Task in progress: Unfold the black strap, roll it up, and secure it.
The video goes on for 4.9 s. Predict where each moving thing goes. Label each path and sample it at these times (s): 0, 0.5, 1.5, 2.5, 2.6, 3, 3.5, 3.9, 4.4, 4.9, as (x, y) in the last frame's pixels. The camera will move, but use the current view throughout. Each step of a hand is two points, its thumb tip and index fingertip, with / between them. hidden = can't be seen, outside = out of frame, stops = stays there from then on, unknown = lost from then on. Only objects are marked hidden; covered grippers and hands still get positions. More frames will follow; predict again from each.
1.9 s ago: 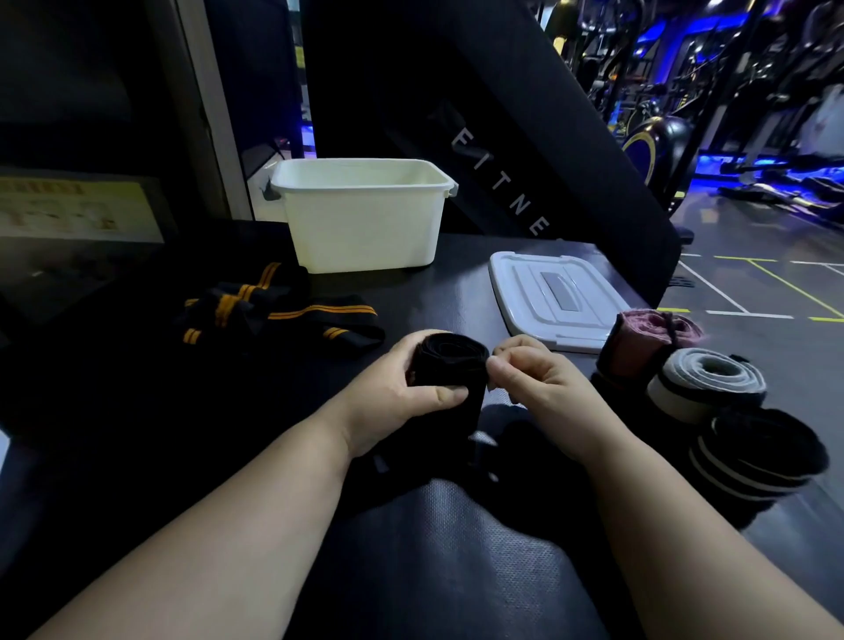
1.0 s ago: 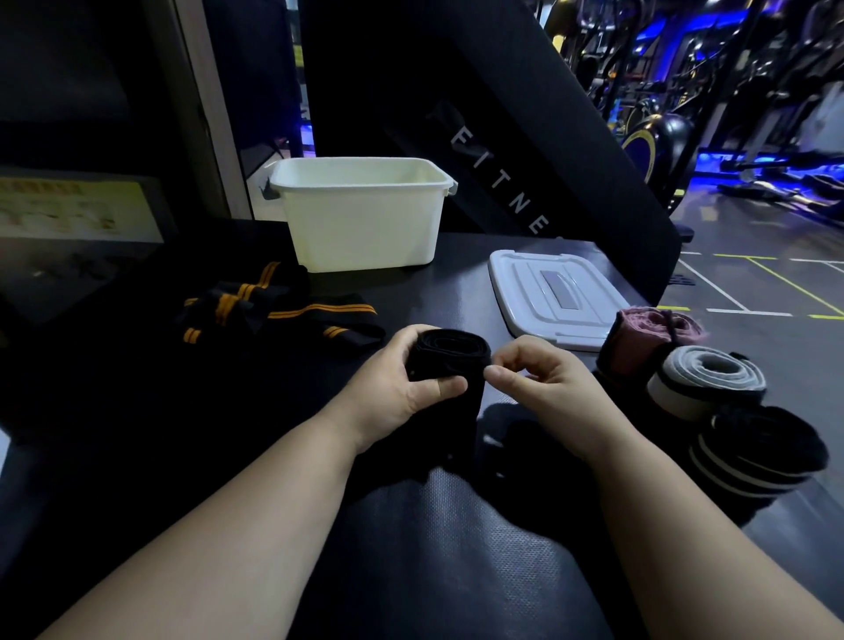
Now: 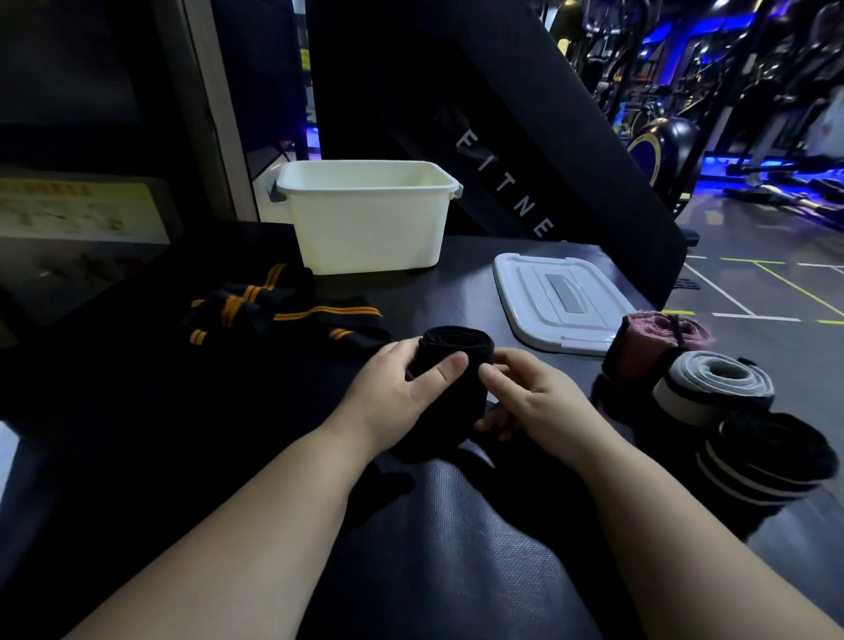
rolled black strap: (452, 377) (462, 359) (484, 378) (489, 397) (489, 397) (486, 396) (483, 388) (474, 398) (471, 396) (477, 382)
left hand: (465, 346)/(454, 364) (442, 328)/(452, 335) (456, 360)/(439, 316) (442, 336)/(439, 342) (448, 348)/(441, 356) (439, 359)/(419, 364) (459, 372)/(454, 364) (452, 368)/(448, 368) (452, 368)/(450, 366) (461, 388)/(435, 373)
right hand: (477, 369)/(473, 353) (489, 379)/(478, 336) (481, 410)/(489, 322) (468, 427)/(470, 358) (467, 424)/(473, 362) (462, 423)/(479, 372) (477, 425)/(475, 337) (483, 448)/(462, 359) (466, 439)/(476, 373) (451, 419)/(469, 340)

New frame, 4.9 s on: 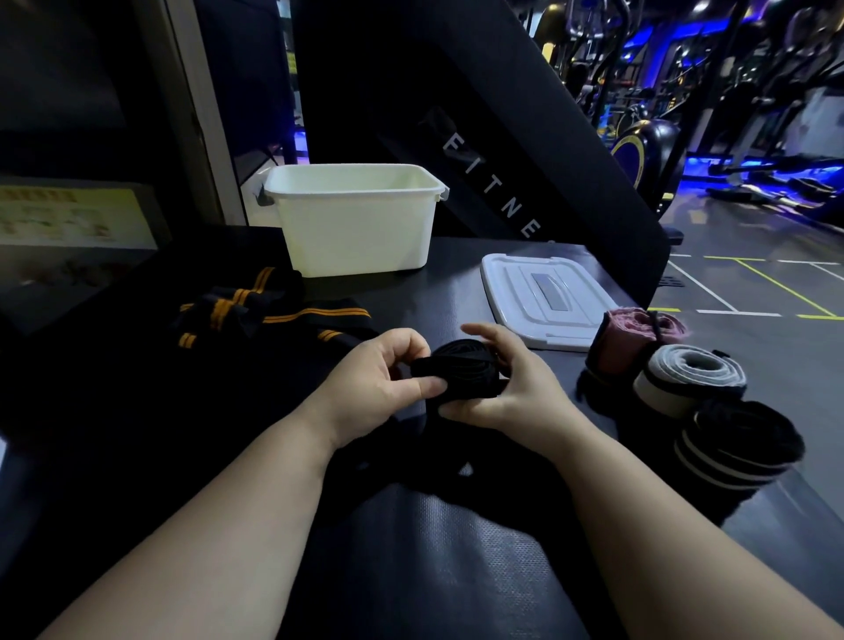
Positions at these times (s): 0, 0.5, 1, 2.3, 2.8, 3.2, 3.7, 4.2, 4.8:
rolled black strap: (463, 379) (460, 379) (459, 373) (456, 371) (443, 372) (436, 375) (440, 376) (439, 380) (445, 373)
left hand: (447, 384)/(422, 371) (440, 374)/(420, 371) (434, 361)/(428, 361) (440, 368)/(424, 378) (445, 370)/(412, 292) (459, 385)/(449, 329) (466, 388)/(450, 343) (449, 380)/(451, 349) (435, 401)/(446, 327)
right hand: (438, 415)/(455, 338) (458, 406)/(458, 349) (463, 390)/(462, 342) (467, 372)/(461, 337) (457, 378)/(454, 332) (462, 356)/(480, 372) (472, 359)/(479, 370) (470, 373)/(468, 374) (455, 384)/(458, 336)

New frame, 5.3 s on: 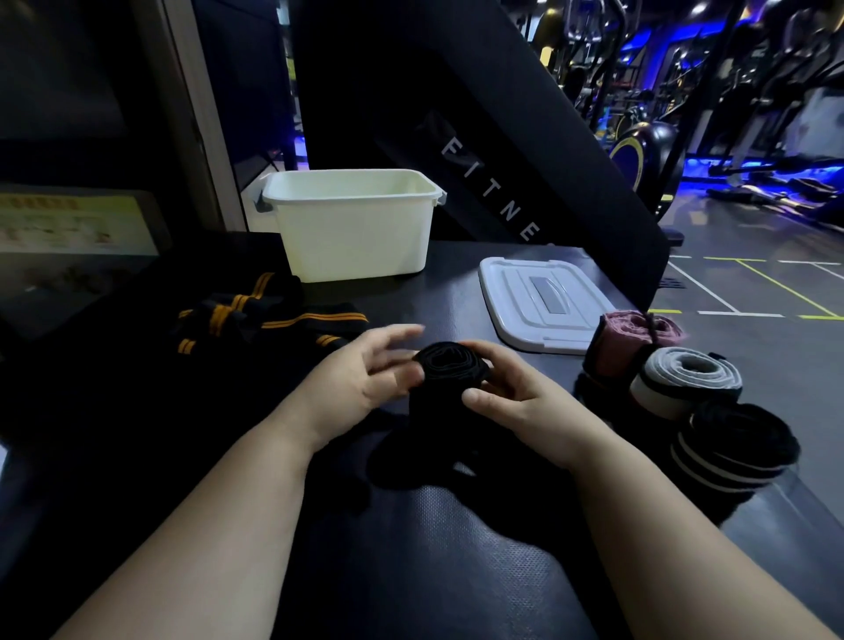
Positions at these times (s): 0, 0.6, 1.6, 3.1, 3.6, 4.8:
rolled black strap: (446, 383) (451, 391) (456, 387) (499, 384) (530, 366) (543, 341)
left hand: (421, 366)/(427, 337) (423, 366)/(420, 382) (422, 375)/(412, 386) (475, 422)/(480, 410) (508, 392)/(518, 370) (519, 361)/(520, 338)
right hand: (463, 398)/(453, 350) (443, 425)/(444, 360) (448, 421)/(451, 359) (497, 419)/(501, 389) (532, 396)/(538, 369) (545, 364)/(552, 353)

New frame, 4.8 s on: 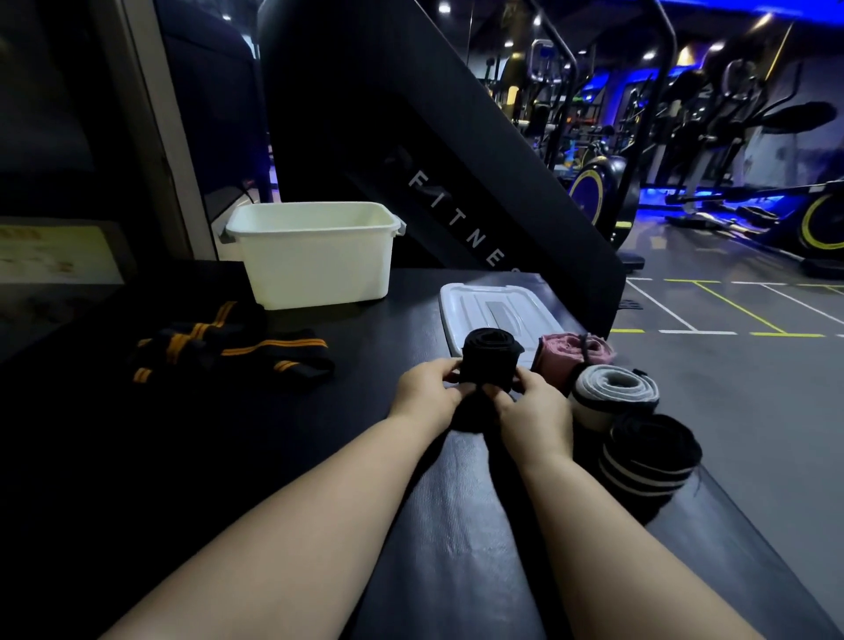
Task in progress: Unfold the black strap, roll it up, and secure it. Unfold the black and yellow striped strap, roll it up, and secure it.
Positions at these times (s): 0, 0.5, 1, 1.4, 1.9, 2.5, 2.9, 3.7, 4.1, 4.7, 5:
black and yellow striped strap: (187, 343) (187, 343) (187, 343) (195, 339) (228, 344) (264, 356) (275, 392) (245, 507) (239, 565) (280, 557) (285, 557)
left hand: (467, 383)/(469, 360) (398, 381)/(392, 383) (215, 366)/(201, 356) (203, 355)/(172, 331) (234, 357)/(223, 366) (269, 382)/(269, 377) (282, 391)/(309, 346) (405, 492)/(389, 490) (404, 518)/(382, 509) (493, 536)/(449, 502) (493, 536)/(454, 504)
right hand: (490, 385)/(498, 374) (438, 387)/(452, 412) (310, 359)/(334, 347) (270, 346)/(305, 332) (313, 352)/(326, 326) (306, 371)/(310, 382) (329, 391)/(323, 381) (454, 535)/(474, 518) (505, 554)/(495, 520) (500, 556)/(523, 551) (499, 554)/(528, 554)

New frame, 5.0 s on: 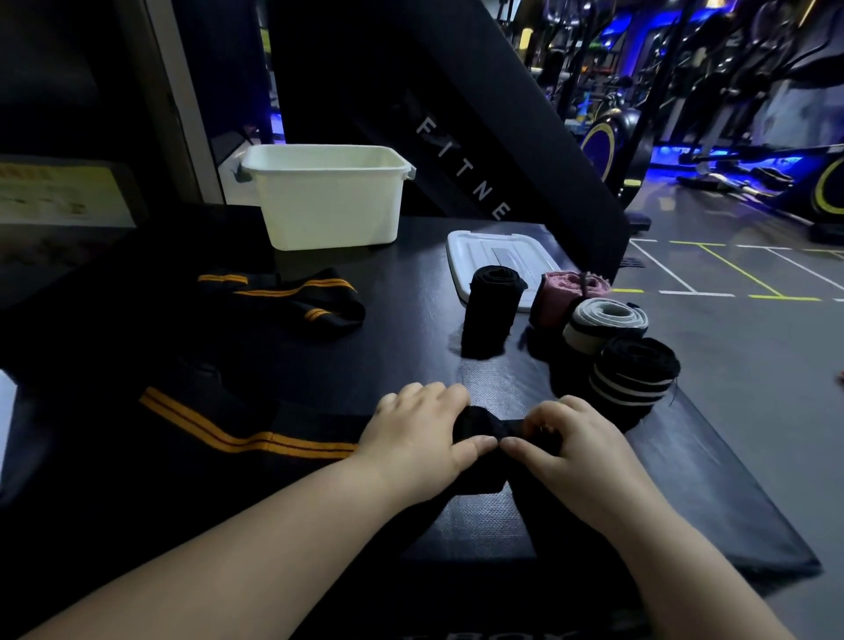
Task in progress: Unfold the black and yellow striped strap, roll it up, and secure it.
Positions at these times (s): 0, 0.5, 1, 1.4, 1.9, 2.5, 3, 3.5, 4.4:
black and yellow striped strap: (316, 446) (315, 445) (324, 447) (328, 448) (337, 452) (349, 458) (334, 462) (352, 452) (276, 455)
left hand: (494, 432)/(460, 411) (495, 436)/(459, 413) (496, 436)/(458, 414) (496, 439)/(460, 410) (474, 434)/(435, 410) (400, 416)/(373, 414) (392, 416)/(362, 414) (318, 411)/(294, 404) (170, 439)/(172, 410)
right hand: (498, 445)/(524, 445) (528, 432)/(544, 443) (566, 428)/(574, 416) (542, 448)/(546, 432) (542, 433)/(529, 419) (458, 435)/(452, 413) (430, 414)/(411, 392) (414, 426)/(430, 406) (293, 437)/(307, 414)

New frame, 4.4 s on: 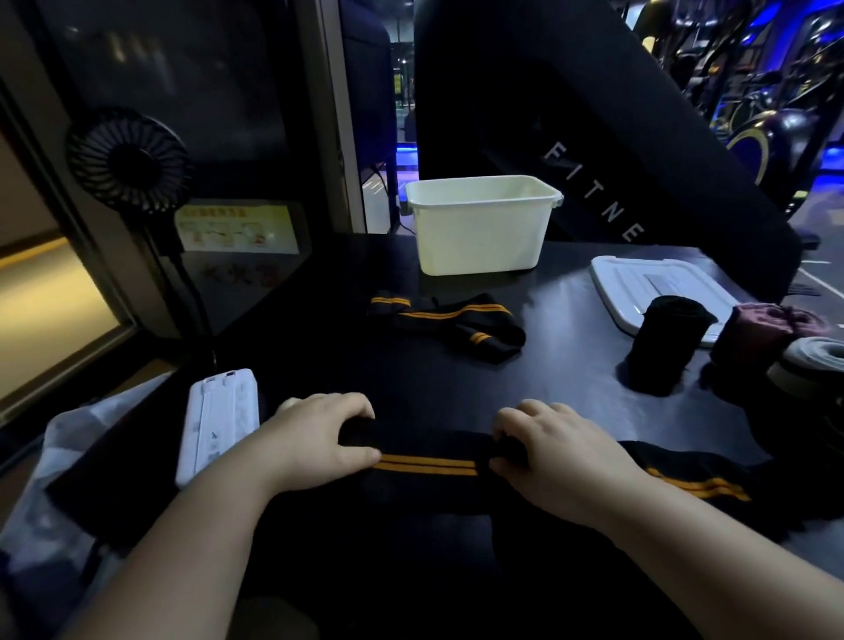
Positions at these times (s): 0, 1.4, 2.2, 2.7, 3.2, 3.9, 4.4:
black and yellow striped strap: (468, 470) (512, 470) (502, 463) (486, 462) stops
black and yellow striped strap: (458, 319) (458, 319) (458, 319) (458, 319) (458, 319) (491, 346) (515, 350)
left hand: (382, 442)/(381, 417) (349, 419)/(376, 397) (448, 460)/(431, 397) (462, 386)/(443, 369) (464, 342)/(456, 313) (439, 325)/(412, 306) (449, 338)/(422, 312)
right hand: (485, 454)/(494, 434) (436, 474)/(415, 434) (566, 479)/(544, 410) (529, 414)/(531, 386) (495, 319)/(518, 307) (557, 347)/(545, 319) (586, 355)/(568, 321)

